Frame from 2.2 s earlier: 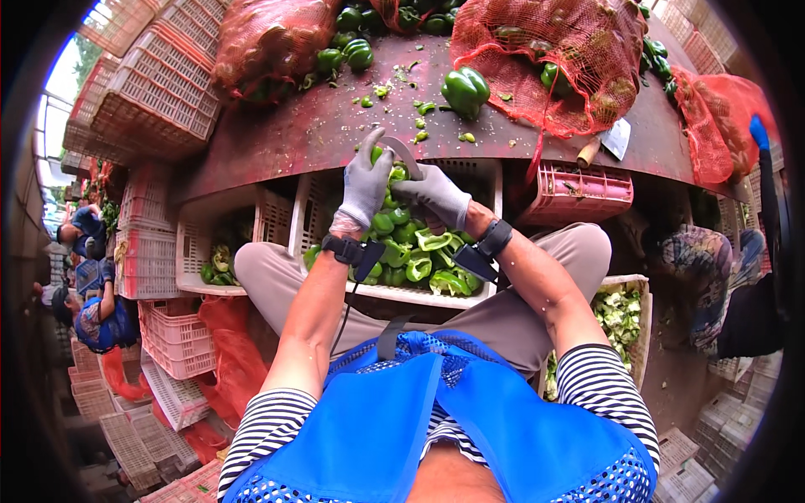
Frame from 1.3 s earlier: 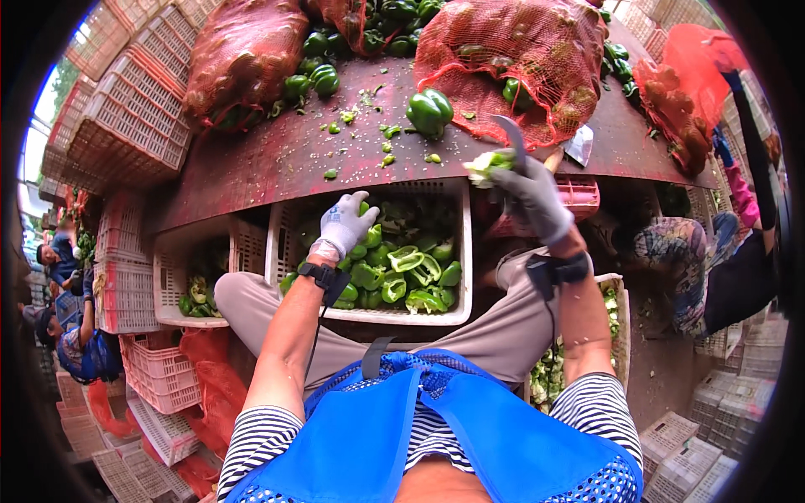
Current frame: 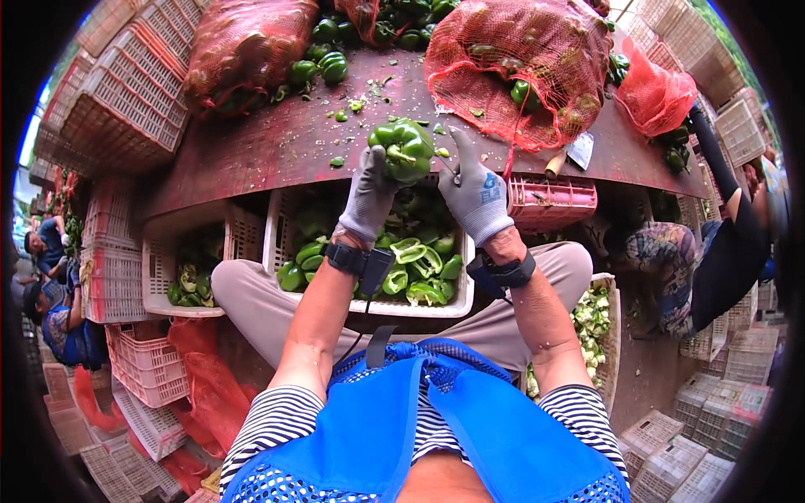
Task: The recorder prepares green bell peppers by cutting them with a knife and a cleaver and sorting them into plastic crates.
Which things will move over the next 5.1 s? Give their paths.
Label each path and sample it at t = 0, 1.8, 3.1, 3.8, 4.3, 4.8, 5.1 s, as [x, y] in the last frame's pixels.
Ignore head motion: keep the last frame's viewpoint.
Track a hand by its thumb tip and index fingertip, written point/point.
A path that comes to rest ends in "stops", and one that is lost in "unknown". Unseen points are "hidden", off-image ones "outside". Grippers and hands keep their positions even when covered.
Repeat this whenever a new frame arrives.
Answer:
curved knife with wooden handle: [448, 166] hidden hidden hidden [429, 213] [434, 217] [407, 219]
green bell pepper: [402, 150] [428, 153] [422, 148] [414, 191] [405, 228] [378, 219] [398, 224]
left hand: [375, 147]/[397, 135] [418, 149]/[403, 147] [406, 146]/[399, 146] [409, 198]/[402, 166] [386, 223]/[405, 205] [361, 211]/[381, 193] [382, 218]/[397, 206]
right hand: [450, 175]/[460, 131] [442, 173]/[452, 140] [434, 176]/[429, 146] [418, 213]/[421, 172] [424, 236]/[413, 185] [448, 233]/[441, 201] [417, 237]/[413, 188]

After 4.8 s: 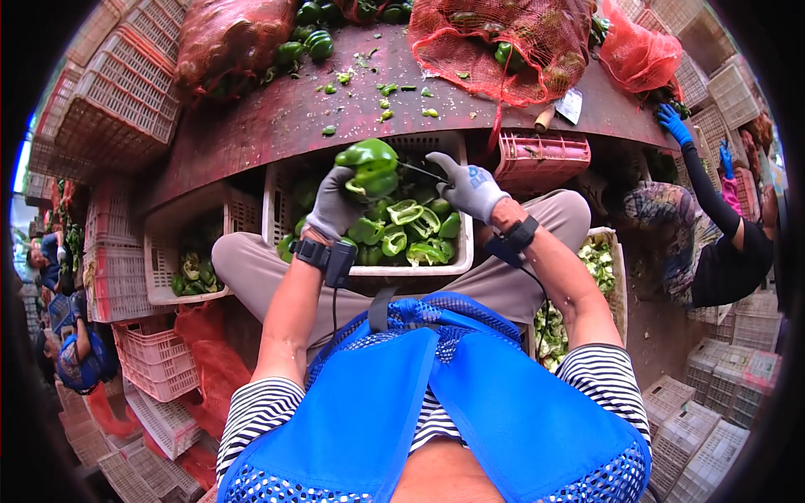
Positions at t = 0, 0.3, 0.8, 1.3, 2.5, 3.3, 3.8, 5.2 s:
curved knife with wooden handle: [428, 174] [400, 174] [417, 141] [384, 210] [369, 144] [407, 134] [433, 144] [436, 156]
green bell pepper: [370, 169] [390, 174] [391, 199] [375, 184] [359, 167] [397, 161] [403, 161] [409, 178]
left hand: [354, 170]/[373, 152] [376, 177]/[390, 165] [377, 201]/[387, 182] [364, 180]/[377, 169] [359, 167]/[347, 154] [375, 155]/[387, 154] [382, 155]/[397, 164] [404, 165]/[404, 166]
right hand: [442, 188]/[433, 158] [411, 191]/[404, 144] [415, 162]/[416, 157] [395, 211]/[381, 179] [365, 158]/[365, 151] [392, 163]/[405, 152] [411, 156]/[407, 158] [415, 154]/[416, 161]

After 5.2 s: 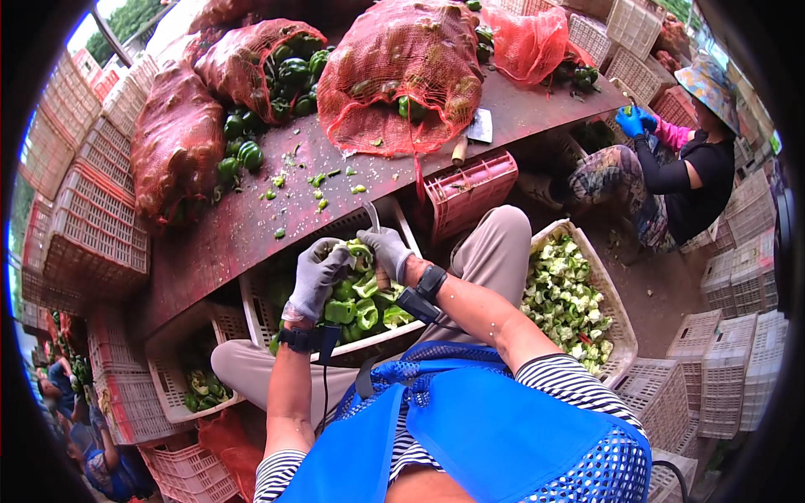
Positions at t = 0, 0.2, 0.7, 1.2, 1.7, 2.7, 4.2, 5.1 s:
curved knife with wooden handle: [375, 226] [360, 242] [415, 199] [430, 182] [411, 159] [343, 198] [347, 260] hidden
green bell pepper: [356, 254] [443, 225] hidden hidden hidden hidden hidden hidden
green bell pepper: [410, 108] [410, 108] [410, 108] [411, 115] [350, 185] [319, 220] [324, 252] [336, 268]
left hand: [344, 246]/[346, 246] [444, 220]/[443, 216] [386, 140]/[384, 146] [417, 105]/[398, 99] [314, 191]/[315, 188] [299, 213]/[305, 205] [308, 256]/[319, 230] [313, 278]/[331, 253]
right hand: [356, 231]/[360, 237] [359, 251]/[359, 260] [404, 188]/[401, 187] [420, 175]/[412, 176] [399, 155]/[396, 152] [333, 220]/[337, 195] [356, 251]/[336, 213] [348, 266]/[327, 230]

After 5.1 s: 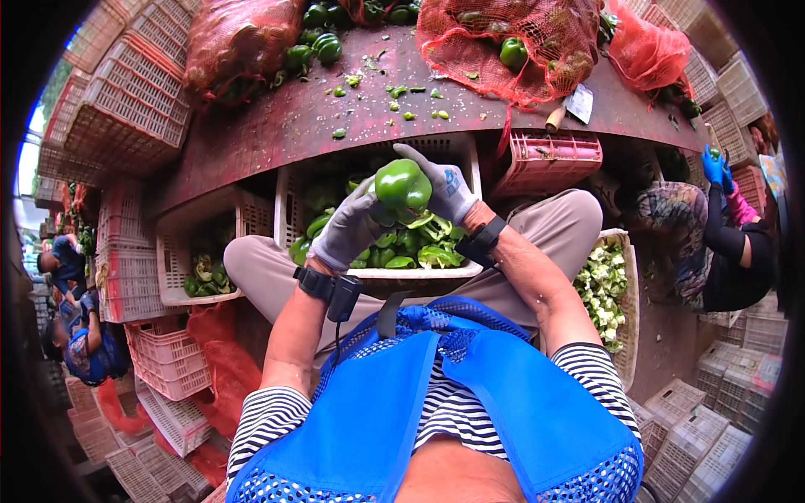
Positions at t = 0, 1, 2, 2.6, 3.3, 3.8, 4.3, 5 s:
curved knife with wooden handle: hidden [400, 198] [402, 158] [421, 163] [660, 230] [640, 246] [636, 245] [407, 113]
green bell pepper: [401, 190] [384, 189] [382, 200] [399, 204] hidden hidden hidden hidden
green bell pepper: [512, 53] [512, 53] [512, 53] [512, 53] [512, 53] [512, 53] [479, 53] [367, 123]
left hand: [372, 193]/[397, 171] [367, 190]/[374, 175] [369, 207]/[368, 173] [381, 204]/[400, 181] [434, 218]/[439, 184] [511, 73]/[496, 52] [479, 49]/[466, 49] [333, 116]/[372, 106]
right hand: [407, 190]/[399, 146] [401, 212]/[385, 161] [399, 188]/[399, 154] [406, 185]/[409, 190] [643, 228]/[646, 231] [633, 232]/[628, 230] [631, 230]/[624, 229] [415, 145]/[409, 89]

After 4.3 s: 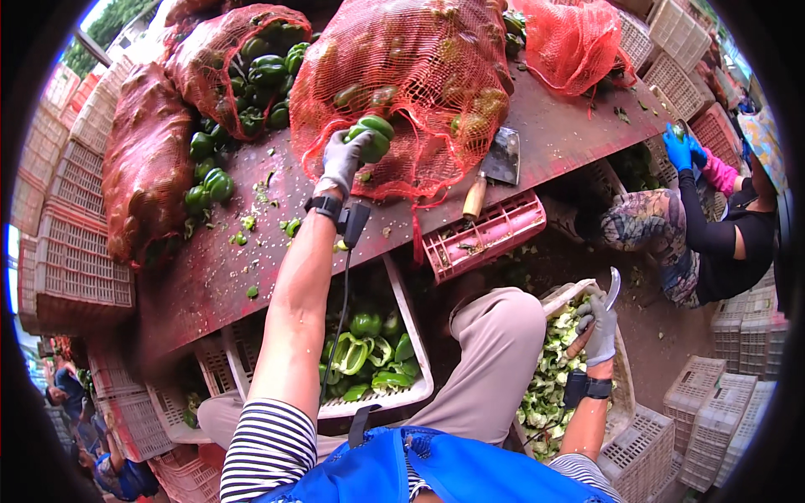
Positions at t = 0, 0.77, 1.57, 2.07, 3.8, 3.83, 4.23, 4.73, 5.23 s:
curved knife with wooden handle: [604, 307] [277, 314] [304, 336] [294, 331] [287, 301] [292, 294] [351, 286] [300, 301] [314, 359]
green bell pepper: [370, 138] [253, 318] [275, 341] [261, 341] [278, 344] [280, 342] [329, 313] [297, 346] [295, 353]
green bell pepper half: hidden hidden hidden hidden hidden hidden [279, 357] [267, 371] [267, 371]
left hand: [367, 134]/[356, 135] [224, 313]/[254, 290] [240, 340]/[268, 316] [242, 354]/[264, 323] [286, 368]/[278, 335] [286, 369]/[280, 336] [287, 377]/[280, 337] [278, 329]/[294, 317] [288, 333]/[299, 327]
right hand: [595, 294]/[588, 290] [302, 337]/[263, 297] [325, 334]/[288, 305] [307, 334]/[278, 298] [300, 330]/[295, 291] [301, 326]/[297, 290] [335, 302]/[331, 304] [299, 329]/[299, 295] [319, 357]/[296, 335]

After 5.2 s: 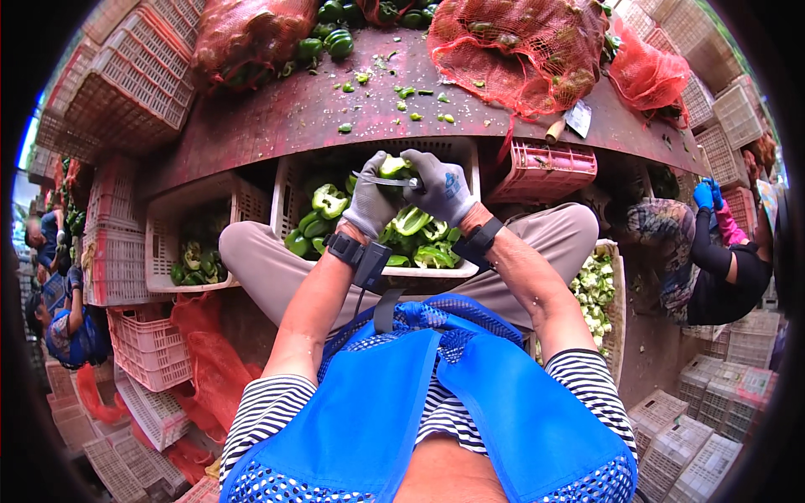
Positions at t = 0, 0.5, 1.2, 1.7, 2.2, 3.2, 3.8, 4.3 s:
curved knife with wooden handle: [405, 184] [384, 142] [402, 137] [423, 141] [425, 142] [417, 155] [613, 175] [639, 156]
green bell pepper: [394, 169] [388, 165] [387, 159] [390, 162] [403, 166] [403, 182] [596, 192] hidden
left hand: [386, 157]/[400, 155] [378, 149]/[384, 143] [380, 145]/[376, 144] [380, 160]/[378, 153] [393, 161]/[403, 158] [396, 176]/[401, 172] [394, 188]/[393, 182] [458, 152]/[457, 143]
right hand: [407, 186]/[405, 152] [396, 160]/[400, 141] [386, 161]/[388, 152] [408, 143]/[403, 150] [411, 158]/[409, 159] [403, 175]/[400, 176] [599, 183]/[598, 187] [620, 160]/[611, 153]

